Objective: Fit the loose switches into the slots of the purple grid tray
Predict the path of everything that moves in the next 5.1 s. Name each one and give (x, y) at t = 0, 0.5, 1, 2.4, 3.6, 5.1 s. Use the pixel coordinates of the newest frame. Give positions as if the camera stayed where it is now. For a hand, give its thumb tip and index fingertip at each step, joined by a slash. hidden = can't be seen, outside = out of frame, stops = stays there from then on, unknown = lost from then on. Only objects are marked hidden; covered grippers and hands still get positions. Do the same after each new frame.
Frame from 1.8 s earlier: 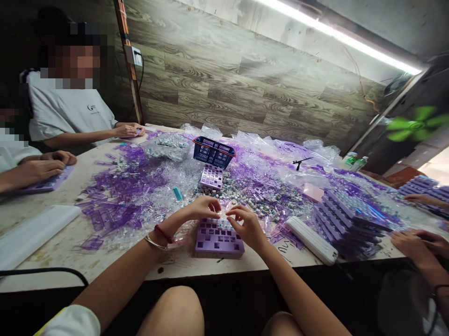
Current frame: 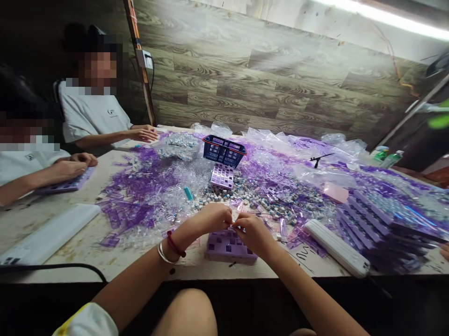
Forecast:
purple grid tray: (231, 246) (231, 246) (231, 246) (231, 246) (248, 233) (251, 239)
left hand: (227, 225)/(228, 229) (230, 226)/(227, 230) (230, 226)/(229, 228) (230, 228)/(230, 232) (242, 220)/(243, 204) (243, 222)/(243, 209)
right hand: (236, 227)/(230, 232) (235, 226)/(230, 232) (236, 227)/(229, 231) (237, 229)/(231, 234) (244, 222)/(248, 220) (244, 223)/(247, 220)

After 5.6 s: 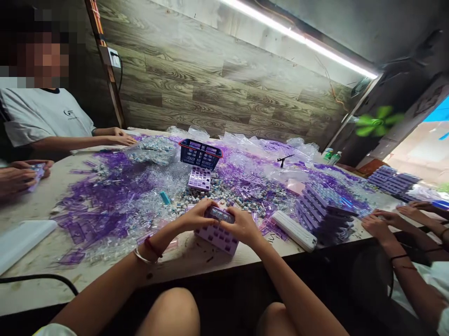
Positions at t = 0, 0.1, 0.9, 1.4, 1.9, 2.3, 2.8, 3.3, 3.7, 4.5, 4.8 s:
purple grid tray: (218, 232) (216, 235) (210, 243) (215, 235) stops
left hand: (218, 222)/(218, 210) (218, 223)/(217, 211) (186, 199)/(190, 204) (196, 202)/(198, 204) (186, 186)/(184, 183) (187, 189)/(184, 186) (207, 205)/(207, 199) (209, 220)/(215, 218) (207, 224)/(214, 227) (209, 220)/(215, 222) (209, 220)/(214, 223)
right hand: (220, 221)/(223, 220) (219, 221)/(221, 217) (216, 226)/(211, 223) (227, 218)/(223, 216) (201, 219)/(196, 215) (186, 223)/(181, 222) (210, 230)/(202, 228) (221, 225)/(217, 222) (226, 217)/(227, 216) stops

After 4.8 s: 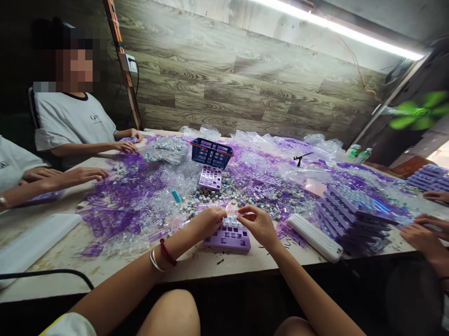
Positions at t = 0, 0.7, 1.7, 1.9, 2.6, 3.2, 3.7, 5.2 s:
right hand: (238, 217)/(238, 214) (237, 217)/(238, 214) (226, 222)/(223, 220) (226, 222)/(222, 220) (226, 222)/(223, 224) (226, 222)/(222, 226) (226, 222)/(222, 225) (227, 225)/(223, 217)

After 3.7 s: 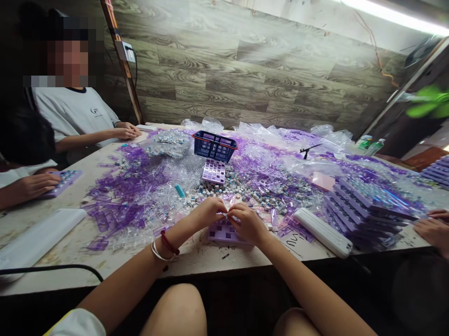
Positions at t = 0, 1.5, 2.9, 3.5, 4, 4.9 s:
purple grid tray: (228, 232) (228, 232) (237, 223) (238, 222) (239, 219) (237, 237)
left hand: (224, 216)/(230, 217) (225, 217)/(225, 216) (235, 222)/(242, 212) (235, 226)/(238, 214) (232, 221)/(240, 212) (198, 188)/(203, 187)
right hand: (229, 216)/(226, 220) (231, 220)/(227, 211) (243, 221)/(236, 202) (242, 223)/(244, 213) (244, 220)/(243, 212) (234, 218)/(235, 211)

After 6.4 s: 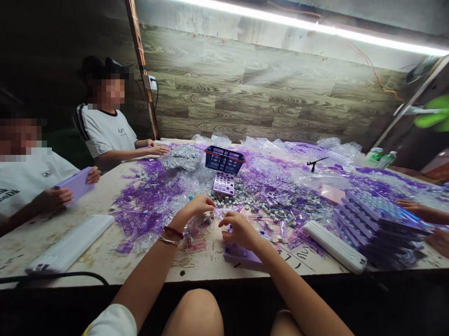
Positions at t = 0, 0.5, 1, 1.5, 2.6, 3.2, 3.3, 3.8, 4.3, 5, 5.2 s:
left hand: (212, 210)/(214, 211) (234, 230)/(234, 224) (236, 235)/(237, 229) (234, 235)/(239, 233) (234, 233)/(240, 233) (233, 233)/(236, 231) (234, 234)/(236, 230) (240, 229)/(237, 226) (234, 230)/(233, 229) (233, 231)/(232, 233) (233, 231)/(231, 233)
right hand: (226, 231)/(220, 228) (250, 231)/(245, 231) (253, 232)/(248, 232) (252, 232)/(248, 231) (251, 231)/(249, 231) (248, 232)/(244, 230) (249, 233)/(245, 231) (241, 228)/(240, 228) (241, 231)/(238, 228) (242, 231)/(237, 233) (241, 231)/(236, 233)

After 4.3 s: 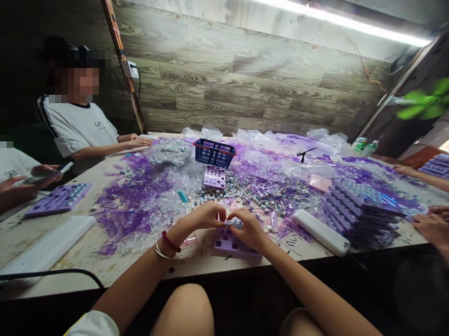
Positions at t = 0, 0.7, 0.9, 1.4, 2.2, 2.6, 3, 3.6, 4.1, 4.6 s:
left hand: (224, 224)/(223, 223) (223, 225)/(222, 227) (223, 225)/(221, 227) (225, 227)/(221, 227) (224, 225)/(222, 228) (226, 227)/(223, 228) (226, 226)/(223, 228) (224, 227)/(223, 231) (209, 207)/(215, 208) (199, 205)/(206, 203)
right hand: (231, 224)/(228, 222) (232, 224)/(227, 227) stops

